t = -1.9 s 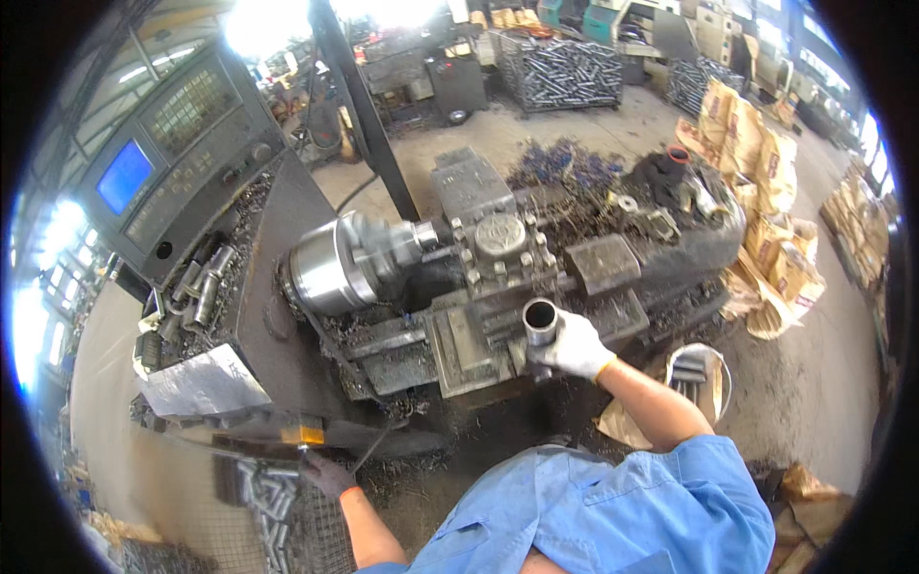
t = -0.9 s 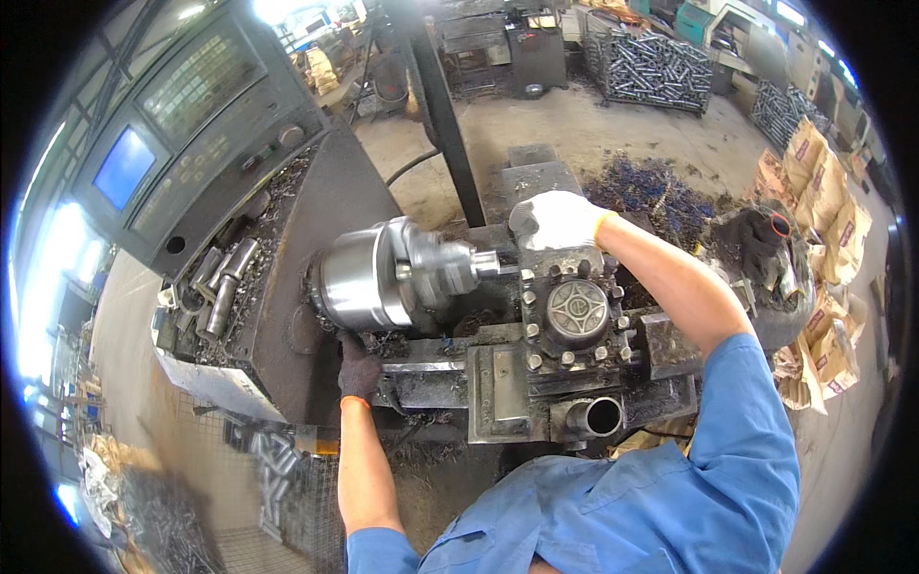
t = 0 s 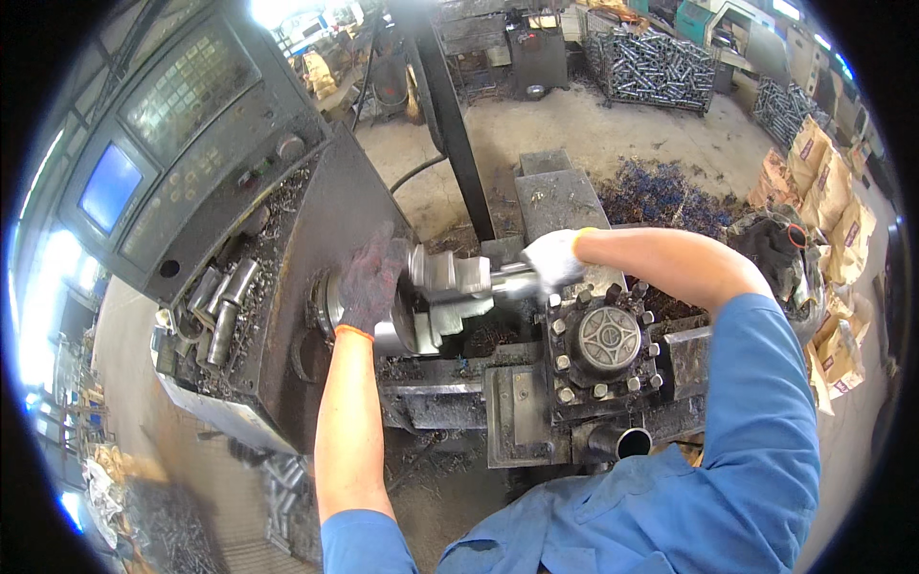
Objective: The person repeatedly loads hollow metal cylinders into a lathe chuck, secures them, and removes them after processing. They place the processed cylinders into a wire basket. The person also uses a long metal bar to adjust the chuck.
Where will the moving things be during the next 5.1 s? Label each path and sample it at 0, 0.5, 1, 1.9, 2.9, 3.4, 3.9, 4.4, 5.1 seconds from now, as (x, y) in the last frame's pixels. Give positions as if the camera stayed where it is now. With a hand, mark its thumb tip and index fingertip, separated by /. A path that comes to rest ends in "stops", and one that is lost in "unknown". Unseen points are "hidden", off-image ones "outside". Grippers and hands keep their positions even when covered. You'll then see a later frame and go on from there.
hollow metal cylinder: (620, 443) (620, 443) (620, 443) (609, 438) (464, 338) (500, 280) (483, 273) (491, 288) (491, 288)
hollow metal cylinder: (514, 280) (614, 354) (523, 430) (511, 478) hidden hidden hidden hidden hidden
left hand: (390, 255)/(384, 226) (433, 326)/(394, 275) (509, 425)/(517, 414) (495, 447)/(520, 450) (406, 406)/(417, 358) (344, 487)/(354, 478) (337, 483)/(345, 479) (317, 411)/(280, 391) (412, 414)/(394, 388)
right hand: (552, 298)/(551, 272) (565, 332)/(633, 217) (526, 479)/(546, 472) (591, 468)/(603, 416) (499, 370)/(489, 298) (537, 306)/(522, 276) (510, 290)/(489, 249) (651, 371)/(644, 332) (557, 478)/(537, 466)

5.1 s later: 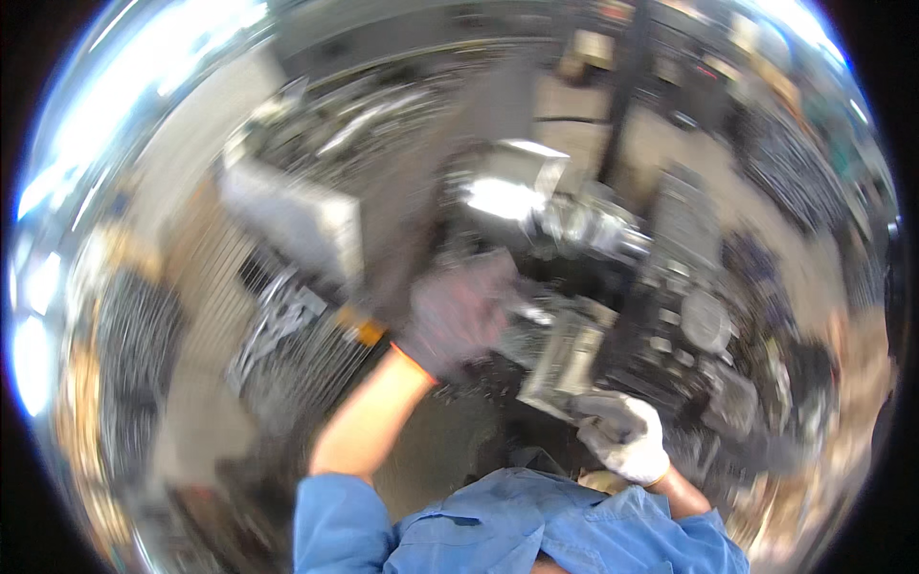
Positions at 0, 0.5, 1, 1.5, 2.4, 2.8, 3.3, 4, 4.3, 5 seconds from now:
hollow metal cylinder: hidden hidden hidden hidden hidden (289, 306) (200, 399) outside outside outside
hollow metal cylinder: hidden hidden hidden hidden (288, 302) (284, 299) (231, 389) outside outside outside
left hand: (488, 304)/(487, 271) outside outside outside (173, 464)/(161, 465) (176, 457)/(165, 455) (224, 416)/(208, 403) outside outside outside
right hand: (588, 432)/(583, 409) (349, 514)/(341, 506) (338, 547)/(337, 540) (295, 456)/(297, 450) (290, 320)/(294, 300) (289, 300)/(292, 301) (238, 387)/(247, 389) outside outside outside

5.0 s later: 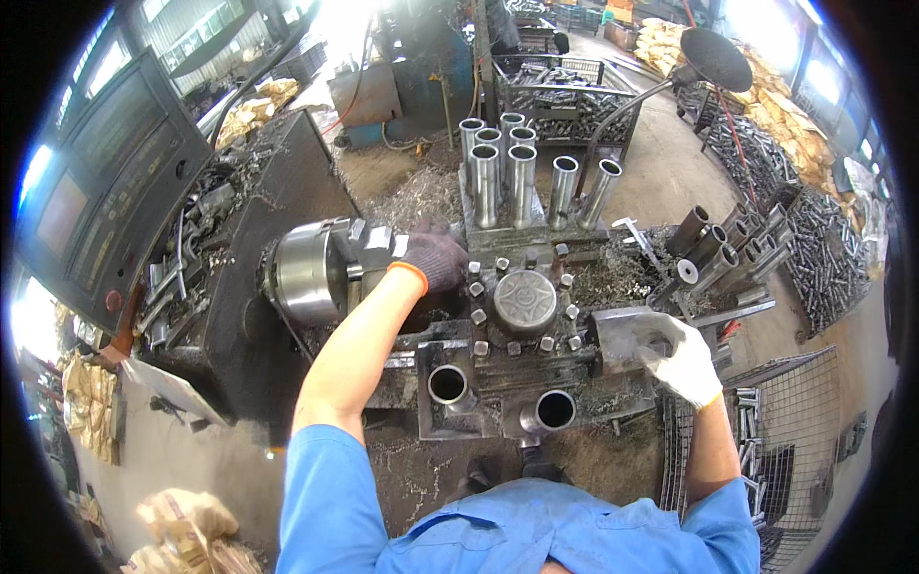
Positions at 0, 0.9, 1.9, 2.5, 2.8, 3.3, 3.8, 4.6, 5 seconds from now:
double-ended steel plug gauge: (675, 283) (652, 267) (474, 266) (519, 256) (646, 276) (510, 146) (464, 205) (471, 267) (471, 267)
left hand: (452, 269)/(460, 252) (426, 255)/(420, 212) (426, 275)/(425, 253) (422, 277)/(423, 250) (420, 278)/(423, 247) (504, 215)/(487, 181) (454, 223)/(431, 202) (423, 278)/(420, 257) (424, 274)/(420, 257)
right hand: (643, 356)/(642, 326) (669, 266)/(666, 260) (500, 277)/(499, 265) (544, 268)/(546, 260) (659, 269)/(662, 260) (506, 191)/(515, 196) (504, 213)/(505, 199) (497, 280)/(491, 266) (495, 277)/(495, 266)

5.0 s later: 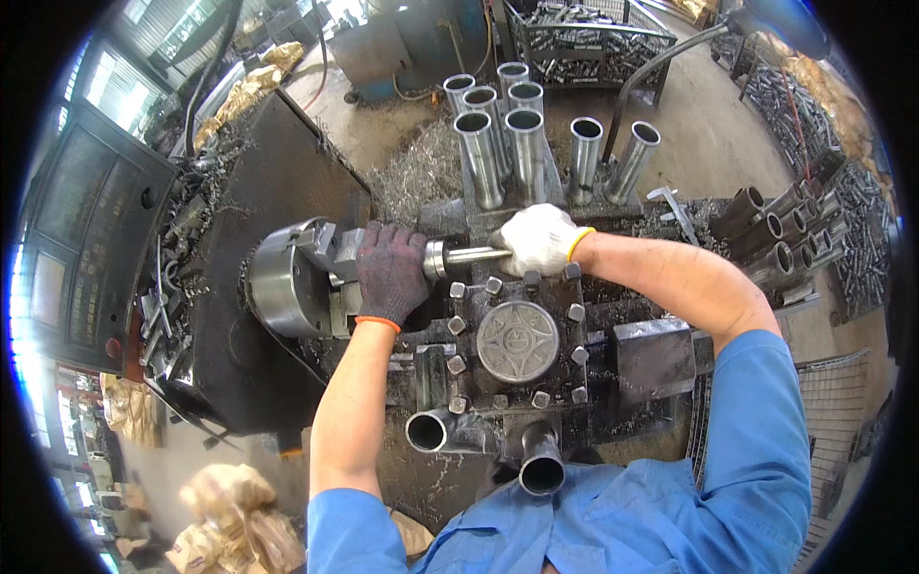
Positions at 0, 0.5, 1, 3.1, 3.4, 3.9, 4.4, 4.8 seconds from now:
double-ended steel plug gauge: (480, 254) (501, 244) (714, 282) (240, 404) (239, 397) (231, 396) (226, 416) (233, 422)
long steel bar (vernier caliper): (682, 222) (682, 222) (682, 222) (682, 222) (689, 242) (705, 304) (628, 270) (523, 264)
tangled clump of metal shavings: (626, 294) (626, 294) (626, 294) (610, 266) (627, 250) (662, 130) (509, 98) (362, 164)
left hand: (425, 263)/(420, 244) (420, 265)/(420, 242) (414, 264)/(415, 236) (268, 368)/(285, 376) (270, 365)/(286, 374) (258, 371)/(275, 372) (249, 388)/(262, 388) (256, 396)/(268, 399)
right hand: (509, 266)/(510, 249) (545, 250)/(554, 234) (699, 289)/(705, 283) (615, 290)/(627, 273) (644, 244)/(647, 208) (695, 23)/outside outside outside

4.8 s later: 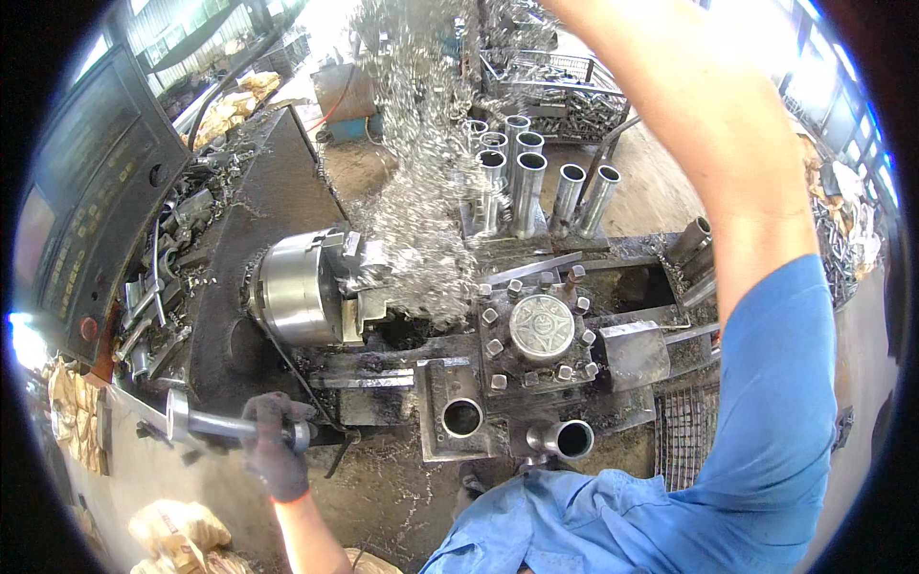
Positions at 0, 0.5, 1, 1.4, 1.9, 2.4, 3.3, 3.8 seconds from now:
double-ended steel plug gauge: (234, 426) (255, 468) (294, 465) (317, 441) (324, 445) (301, 432) (373, 154) (338, 169)
long steel bar (vernier caliper): (534, 268) (534, 268) (534, 268) (526, 270) (435, 122) (416, 152) (489, 173) (491, 156)
tangled clump of metal shavings: (424, 172) (422, 191) (406, 202) stops
left hand: (264, 397)/(274, 403) (290, 447)/(298, 454) (324, 447)/(329, 451) (352, 430)/(358, 433) (359, 434)/(366, 438) (335, 417)/(341, 407) (381, 171)/(372, 168) (361, 191)/(361, 193)
right hand: (528, 61)/(523, 42) (364, 52)/(373, 38) (550, 248)/(553, 242) (576, 268)/(574, 260) (464, 115)/(468, 101) (470, 146)/(497, 135) (530, 193)/(544, 190) (516, 169)/(526, 165)

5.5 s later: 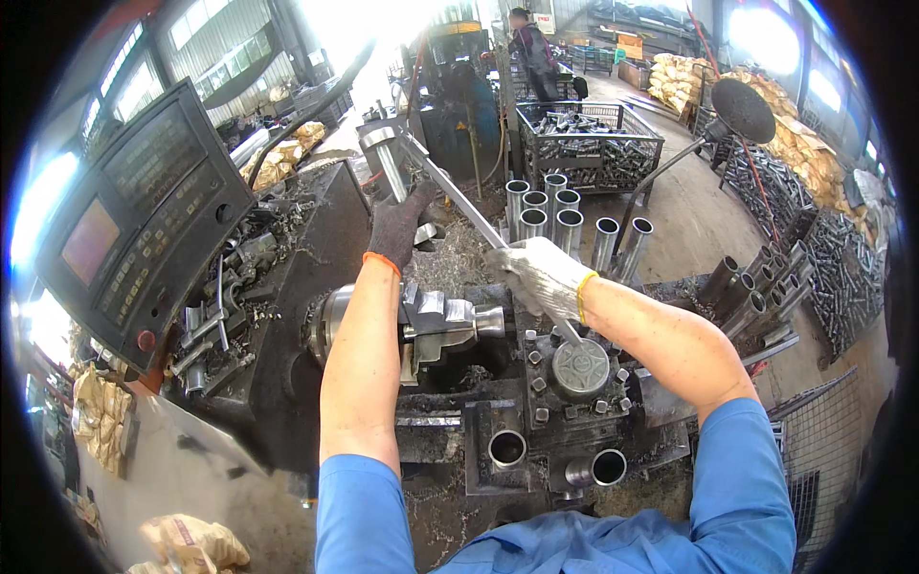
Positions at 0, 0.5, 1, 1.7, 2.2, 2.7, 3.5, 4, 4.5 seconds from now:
double-ended steel plug gauge: (396, 184) (322, 205) (384, 131) (388, 178) (444, 214) (392, 188) (398, 160) (421, 209) (478, 284)
long steel bar (vernier caliper): (485, 230) (516, 250) (533, 288) (581, 228) (519, 87) (692, 201) (690, 318) (694, 313) (690, 277)
left hand: (428, 185)/(429, 200) (360, 183)/(371, 197) (410, 140)/(415, 136) (413, 172)/(416, 189) (466, 220)/(465, 229) (411, 205)/(414, 201) (413, 184)/(405, 184) (447, 219)/(438, 230) (505, 314)/(508, 306)
right hand: (485, 253)/(492, 273) (564, 307)/(564, 325) (613, 358)/(618, 355) (595, 279)/(591, 294) (514, 152)/(511, 171) (707, 282)/(707, 289) (696, 351)/(701, 358) (714, 342)/(721, 340) (526, 249)/(511, 219)

